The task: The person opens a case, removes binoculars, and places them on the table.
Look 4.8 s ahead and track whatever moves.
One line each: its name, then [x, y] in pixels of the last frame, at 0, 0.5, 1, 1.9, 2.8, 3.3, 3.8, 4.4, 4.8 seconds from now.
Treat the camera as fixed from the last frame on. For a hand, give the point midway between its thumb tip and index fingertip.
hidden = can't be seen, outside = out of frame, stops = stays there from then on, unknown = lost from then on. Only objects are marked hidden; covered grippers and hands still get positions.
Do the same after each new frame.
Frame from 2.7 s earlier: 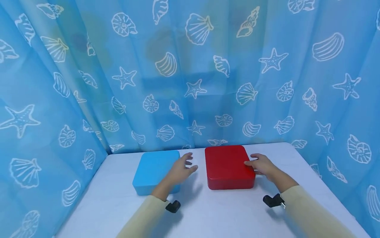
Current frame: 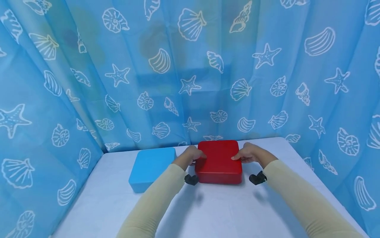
red square case lid: [218, 157] [219, 157] [219, 157] [220, 155] [219, 156] [218, 159] [220, 171] [225, 195] [226, 205]
left hand: [205, 154] [205, 154] [206, 155] [206, 154] [202, 154] [201, 157] [201, 167] [201, 189] [202, 198]
right hand: [238, 153] [237, 153] [235, 154] [235, 151] [235, 149] [234, 151] [238, 163] [244, 184] [246, 192]

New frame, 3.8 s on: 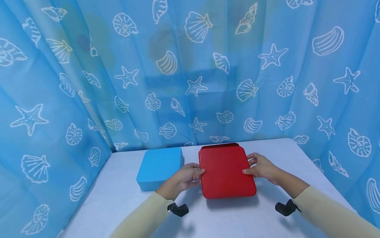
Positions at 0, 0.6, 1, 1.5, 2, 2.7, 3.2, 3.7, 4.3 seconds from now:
red square case lid: [226, 171] [231, 196] [232, 205] [236, 211] [234, 213] stops
left hand: [207, 166] [207, 189] [208, 197] [211, 203] [209, 204] [207, 203] [215, 165] [216, 162] [215, 161]
right hand: [245, 163] [250, 184] [253, 193] [256, 198] [255, 200] [255, 204] [236, 165] [227, 163] [222, 160]

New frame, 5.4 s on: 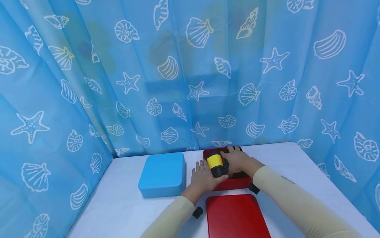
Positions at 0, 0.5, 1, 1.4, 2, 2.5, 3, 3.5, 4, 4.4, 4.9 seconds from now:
yellow and black binoculars: [226, 163] [236, 158] [254, 155] [270, 155] [278, 164] stops
left hand: [218, 167] [218, 167] [218, 168] [218, 168] [218, 168] [218, 168] [215, 166] [180, 157] [155, 160] [148, 158] [151, 155]
right hand: [227, 162] [236, 158] [253, 155] [266, 157] [275, 165] [275, 163] [273, 158] [240, 154] [200, 155] [186, 164] [185, 160]

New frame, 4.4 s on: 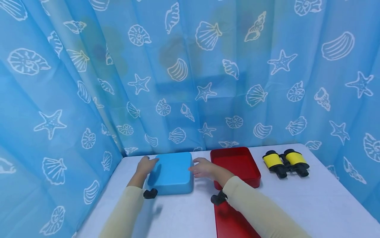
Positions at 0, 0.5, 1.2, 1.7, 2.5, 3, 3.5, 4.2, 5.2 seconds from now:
blue square case lid: [170, 169] [171, 169] [172, 168] [172, 169] [172, 169] [172, 169] [169, 170] [165, 190] [164, 220]
left hand: [156, 157] [159, 154] [159, 159] [159, 160] [161, 163] [160, 162] [156, 163] [154, 182] [151, 212]
right hand: [194, 163] [193, 159] [195, 158] [194, 161] [194, 163] [193, 164] [192, 164] [191, 180] [191, 210]

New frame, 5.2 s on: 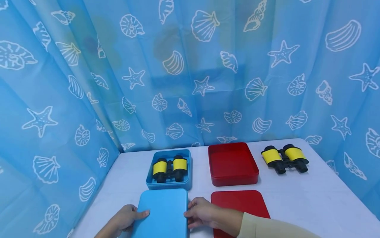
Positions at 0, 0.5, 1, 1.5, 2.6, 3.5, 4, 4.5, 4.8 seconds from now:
yellow and black binoculars: [170, 169] [170, 169] [170, 169] [170, 169] [170, 169] [169, 168] [178, 158] [209, 158] [230, 165]
left hand: [148, 209] [147, 212] [147, 212] [151, 195] [160, 169] stops
right hand: [188, 207] [189, 211] [190, 211] [189, 187] [172, 167] [171, 166] [181, 155] [210, 156] [230, 162]

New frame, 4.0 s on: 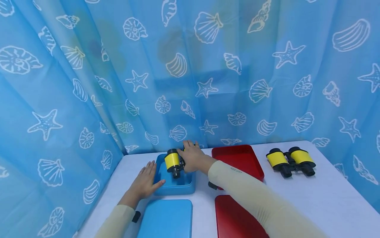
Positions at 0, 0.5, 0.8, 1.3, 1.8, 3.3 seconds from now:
yellow and black binoculars: [182, 161] [212, 161] [233, 168] [261, 178] [289, 189] [327, 214]
right hand: [185, 158] [214, 159] [234, 165] [260, 176] [282, 186] [323, 213]

